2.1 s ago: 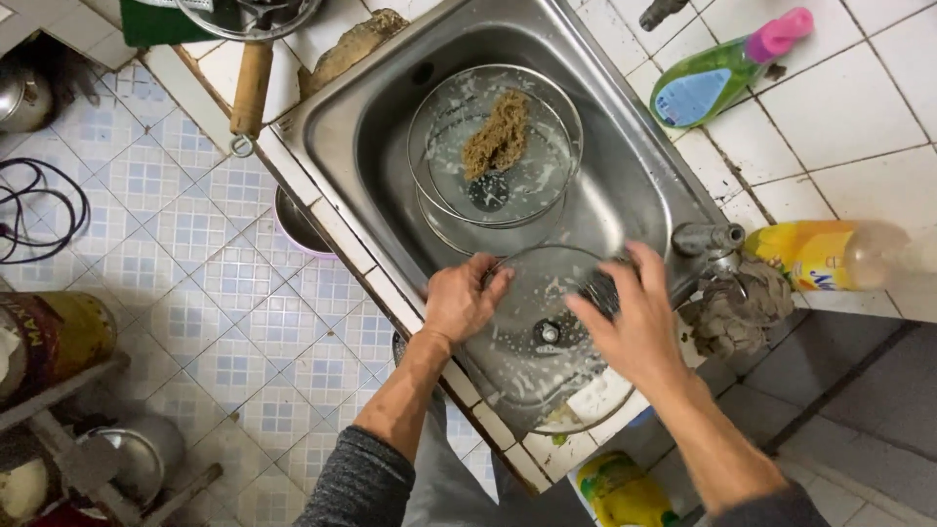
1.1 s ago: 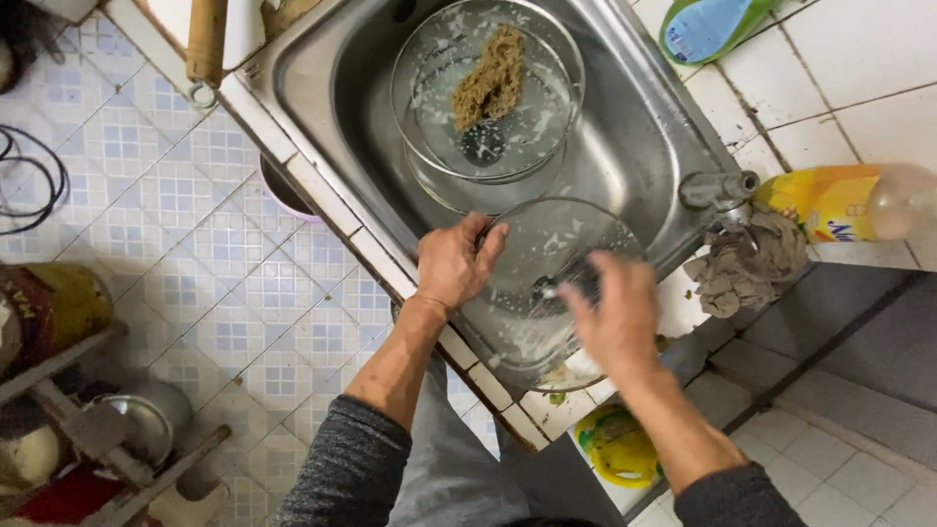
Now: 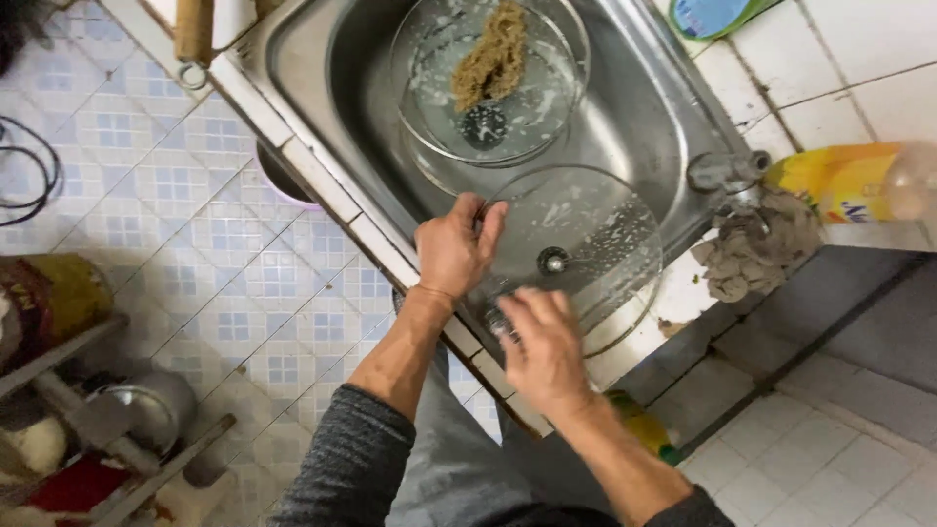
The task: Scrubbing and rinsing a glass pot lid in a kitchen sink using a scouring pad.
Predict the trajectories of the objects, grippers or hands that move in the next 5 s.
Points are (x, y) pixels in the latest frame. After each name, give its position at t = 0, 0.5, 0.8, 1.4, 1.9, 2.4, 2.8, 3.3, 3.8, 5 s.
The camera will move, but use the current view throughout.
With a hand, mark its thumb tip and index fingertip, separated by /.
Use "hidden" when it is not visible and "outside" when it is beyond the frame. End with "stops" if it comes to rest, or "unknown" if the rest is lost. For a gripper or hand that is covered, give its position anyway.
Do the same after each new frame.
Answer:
large glass pot lid with black knob: (562, 262) (562, 265) (558, 267) (558, 268) (560, 269) (561, 284) (562, 293) (565, 288) (556, 283) (559, 280)
steel wool scouring pad: (505, 322) (566, 333) (615, 301) (643, 237) (643, 202) (630, 204) (642, 209) (596, 189) (540, 184) (575, 197)
left hand: (505, 211)/(484, 219) (507, 213)/(483, 225) (508, 217)/(484, 228) (508, 222)/(484, 232) (505, 222)/(483, 232) (537, 229)/(510, 219) (533, 237)/(507, 234) (531, 231)/(507, 231) (514, 231)/(493, 234) (509, 236)/(488, 241)
right hand: (502, 331)/(500, 303) (566, 359)/(555, 328) (602, 317)/(602, 289) (625, 235)/(640, 222) (616, 220)/(635, 193) (606, 221)/(619, 193) (615, 229)/(626, 203) (576, 215)/(585, 193) (541, 201)/(525, 177) (560, 202)/(566, 188)

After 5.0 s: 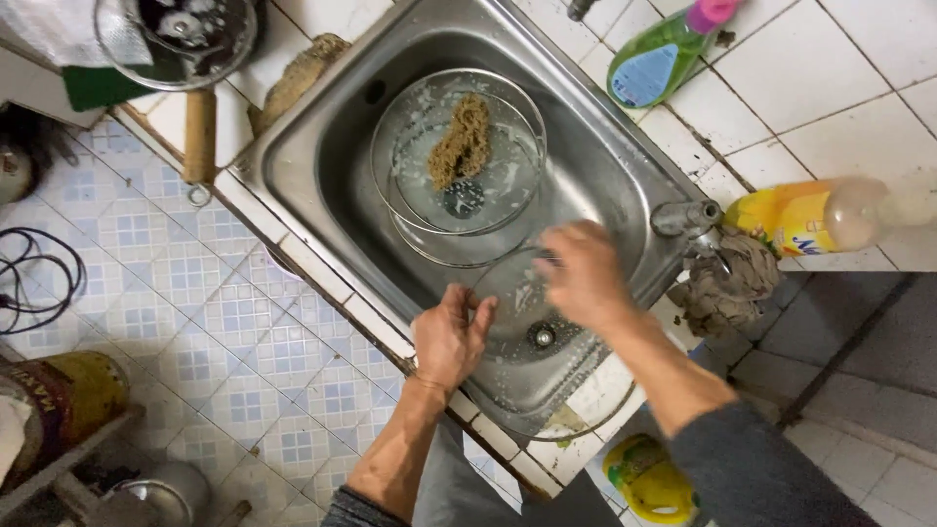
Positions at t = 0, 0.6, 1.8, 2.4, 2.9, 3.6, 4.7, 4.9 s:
steel wool scouring pad: (550, 259) (520, 269) (528, 263) (516, 279) (518, 271) (573, 259) (501, 279) (567, 268)
right hand: (537, 265)/(541, 252) (506, 278)/(506, 266) (515, 274)/(514, 257) (519, 281)/(507, 267) (506, 270)/(509, 264) (555, 264)/(566, 249) (486, 275)/(493, 266) (543, 268)/(553, 262)

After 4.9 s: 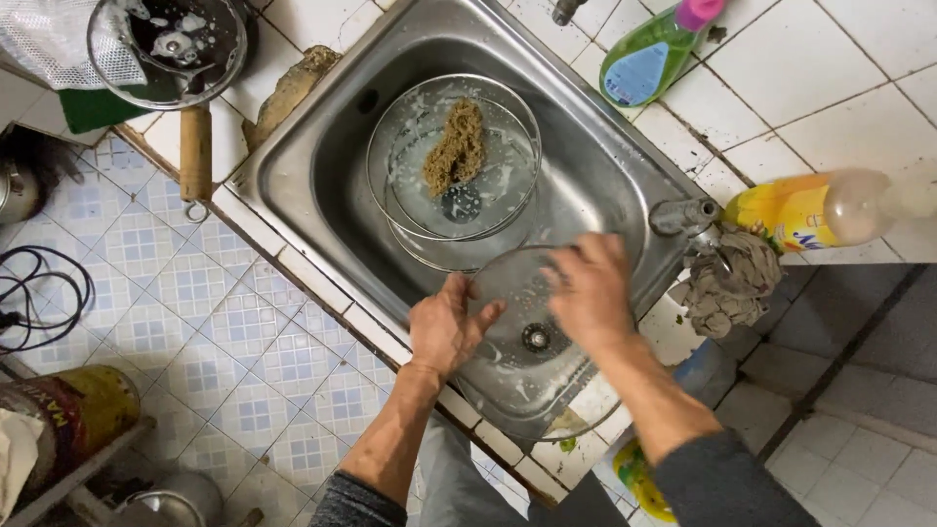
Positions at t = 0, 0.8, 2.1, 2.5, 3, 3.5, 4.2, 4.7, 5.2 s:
large glass pot lid with black knob: (540, 341) (540, 343) (539, 337) (539, 336) (549, 331) (526, 337) (526, 325) stops
steel wool scouring pad: (565, 269) (613, 299) (560, 249) (609, 271) (600, 263) (610, 299) (579, 310) (556, 348) (502, 378)
left hand: (502, 310)/(473, 301) (499, 305)/(474, 302) (493, 303)/(472, 301) (491, 299)/(470, 297) (497, 310)/(475, 297) (486, 291)/(462, 294) (476, 282)/(459, 291) (464, 272)/(455, 291) (462, 273)/(452, 298)
right hand: (541, 270)/(550, 264) (590, 296)/(608, 282) (545, 256)/(556, 247) (577, 287)/(605, 255) (593, 286)/(588, 243) (587, 308)/(613, 286) (562, 317)/(578, 297) (541, 358)/(535, 348) (490, 391)/(490, 369)

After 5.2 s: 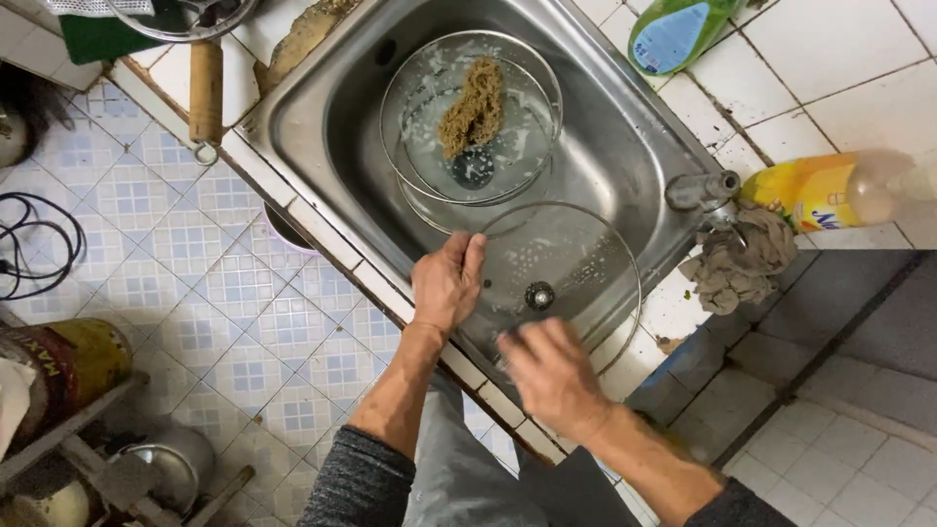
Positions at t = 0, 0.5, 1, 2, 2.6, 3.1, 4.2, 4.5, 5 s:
large glass pot lid with black knob: (546, 297) (546, 298) (548, 294) (599, 303) (572, 281) (593, 289) (630, 307) (631, 308) (635, 323)
steel wool scouring pad: (514, 346) (543, 256) (644, 238) (727, 328) (718, 335) (671, 300) (642, 260) (651, 252) (630, 269)
left hand: (479, 238)/(466, 264) (475, 238)/(483, 256) (488, 247)/(476, 259) (484, 280)/(495, 289) (477, 276)/(495, 252) (505, 283)/(525, 261) (571, 311)/(575, 272) (583, 307)/(587, 268) (600, 305)/(611, 284)
right hand: (501, 357)/(502, 336) (523, 255)/(534, 240) (604, 247)/(633, 211) (692, 316)/(677, 323) (691, 337)/(717, 304) (660, 286)/(665, 255) (606, 266)/(624, 232) (607, 240)/(611, 235) (597, 262)/(599, 267)

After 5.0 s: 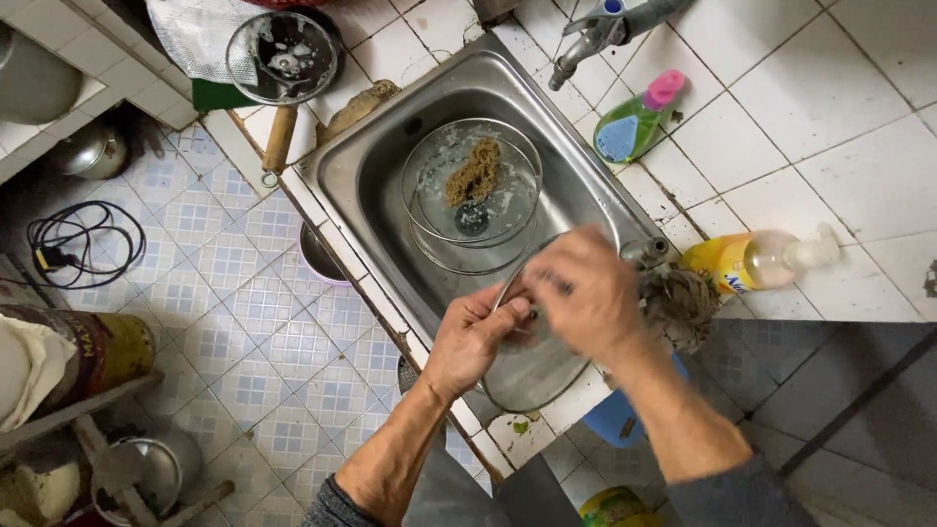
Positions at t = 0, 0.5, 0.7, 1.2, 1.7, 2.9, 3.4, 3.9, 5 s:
large glass pot lid with black knob: (552, 322) (548, 313) (554, 320) (559, 333) (542, 325) (489, 318) (547, 333) (548, 346) (544, 304)
steel wool scouring pad: (553, 283) (614, 242) (631, 259) (552, 289) (590, 240) (582, 210) (633, 241) (561, 264) (673, 258)
left hand: (526, 304)/(538, 292) (502, 306)/(514, 277) (498, 310)/(514, 279) (538, 320)/(551, 304) (527, 321)/(544, 272) (450, 310)/(472, 255) (499, 324)/(527, 290) (539, 314)/(545, 294) (479, 318)/(493, 280)
right hand: (531, 276)/(530, 278) (589, 235)/(591, 218) (603, 248)/(609, 230) (524, 281)/(531, 286) (556, 222)/(568, 210) (557, 216)/(556, 189) (603, 259)/(593, 210) (534, 253)/(534, 245) (641, 252)/(649, 222)

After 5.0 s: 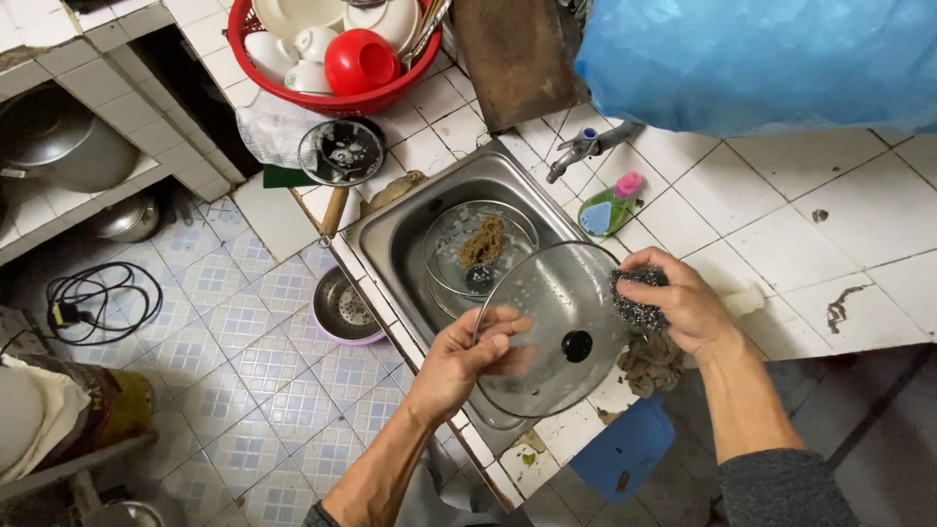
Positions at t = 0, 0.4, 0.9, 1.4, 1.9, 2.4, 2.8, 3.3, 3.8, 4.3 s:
steel wool scouring pad: (640, 297) (642, 292) (564, 267) (552, 270) (632, 271) (567, 278) (563, 259) (628, 285) (556, 293) (613, 294)
left hand: (506, 335)/(514, 310) (529, 328)/(528, 316) (538, 324)/(540, 318) (533, 324)/(534, 320) (540, 335)/(544, 320) (548, 317)/(546, 307) (531, 313)/(529, 303) (527, 331)/(531, 317) (531, 310)/(536, 315) (511, 321)/(517, 319)
right hand: (617, 293)/(622, 273) (617, 285)/(629, 274) (542, 262)/(543, 252) (526, 271)/(528, 258) (605, 273)/(610, 246) (547, 264)/(551, 263) (535, 251)/(543, 248) (602, 280)/(604, 254) (532, 281)/(543, 285) (598, 281)/(601, 257)

